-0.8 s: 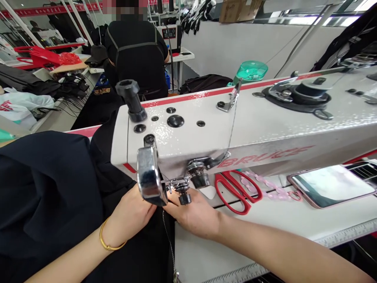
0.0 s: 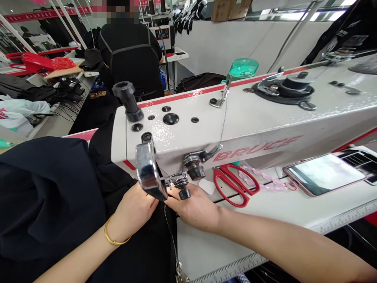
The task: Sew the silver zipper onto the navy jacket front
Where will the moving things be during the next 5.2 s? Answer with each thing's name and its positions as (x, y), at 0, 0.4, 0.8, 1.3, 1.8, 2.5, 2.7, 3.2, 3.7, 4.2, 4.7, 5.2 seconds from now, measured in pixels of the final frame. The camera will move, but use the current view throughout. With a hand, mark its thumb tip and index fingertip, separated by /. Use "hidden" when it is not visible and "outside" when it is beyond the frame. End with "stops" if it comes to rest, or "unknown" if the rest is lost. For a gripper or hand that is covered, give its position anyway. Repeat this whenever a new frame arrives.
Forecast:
navy jacket: (85, 206) (86, 208) (82, 209) (79, 216) (69, 229) (88, 217) (89, 214) (82, 218) (39, 255) outside (32, 277) (53, 248)
silver zipper with black tape: (170, 236) (171, 235) (172, 230) (173, 231) (182, 237) (173, 232) (172, 231) (171, 219) (161, 224) (171, 243) (166, 249) (172, 242)
left hand: (158, 194)/(160, 192) (158, 194)/(159, 193) (157, 192)/(158, 190) (158, 192)/(159, 188) (155, 255)/(160, 224) (166, 228)/(167, 205) (165, 227)/(167, 204) (163, 210)/(162, 190) (155, 211)/(156, 195) (169, 238)/(175, 220) (155, 207)/(156, 210) (159, 190)/(156, 191)
right hand: (173, 200)/(171, 206) (173, 201)/(171, 205) (177, 180)/(179, 193) (176, 199)/(174, 204) (183, 201)/(175, 202) (177, 225)/(179, 228) (176, 223)/(177, 225) (175, 203)/(173, 206) (168, 228)/(159, 227) (176, 254)/(164, 247) (178, 273)/(160, 264) (185, 267)/(166, 258)

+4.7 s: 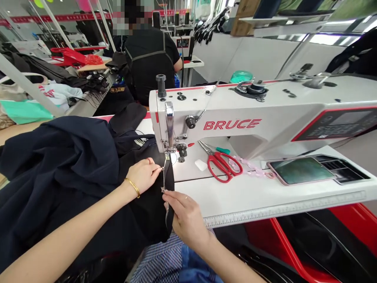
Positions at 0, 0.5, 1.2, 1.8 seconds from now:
navy jacket: (85, 185) (95, 175) (89, 183) (95, 181)
silver zipper with black tape: (166, 190) (170, 190) (172, 191) (174, 189)
left hand: (161, 169)/(161, 173) (165, 160)/(162, 163) (158, 149)/(157, 150) (169, 188)/(173, 182)
right hand: (173, 205)/(161, 198) (178, 206)/(165, 197) (178, 204)/(169, 196) (180, 202)/(174, 192)

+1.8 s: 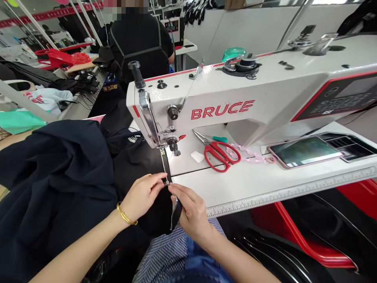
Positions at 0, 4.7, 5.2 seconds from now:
navy jacket: (85, 185) (111, 178) (111, 178)
silver zipper with black tape: (168, 185) (170, 177) (170, 177)
smartphone with pink bead strap: (304, 151) (212, 162) (212, 167)
right hand: (175, 197)/(168, 188) (216, 183)/(225, 159) (223, 180)/(224, 162)

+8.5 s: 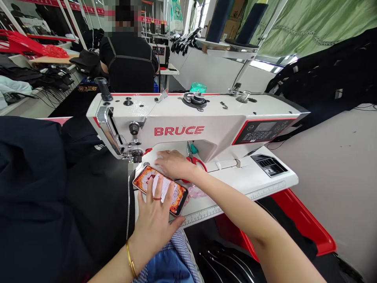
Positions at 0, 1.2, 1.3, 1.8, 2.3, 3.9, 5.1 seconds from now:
smartphone with pink bead strap: (160, 189) (170, 165) (170, 165) (170, 165) (169, 167) (169, 167) (163, 165)
teal-handled screwdriver: (193, 149) (193, 149) (193, 149) (193, 149) (193, 149) (136, 56) (101, 42)
left hand: (181, 214)/(173, 183) (179, 187)/(183, 166) (179, 187)/(182, 166) (175, 183)/(177, 161) (155, 160)/(156, 152) (153, 155)/(155, 157) (151, 155)/(156, 158)
right hand: (163, 166)/(157, 164) (233, 167)/(233, 166) (228, 167)/(229, 165) (250, 164)/(254, 164) (201, 155)/(198, 147) (91, 46)/(105, 55) (159, 188)/(157, 174)

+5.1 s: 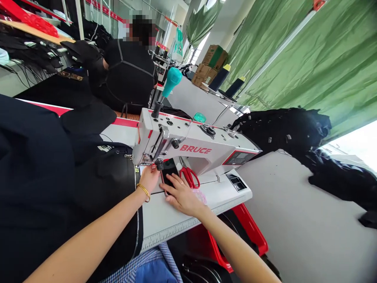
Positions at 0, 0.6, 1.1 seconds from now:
left hand: (162, 165)/(163, 167) (169, 173)/(168, 164) (164, 169)/(164, 165)
right hand: (167, 195)/(164, 182) (198, 187)/(194, 183) (179, 179)/(176, 179)

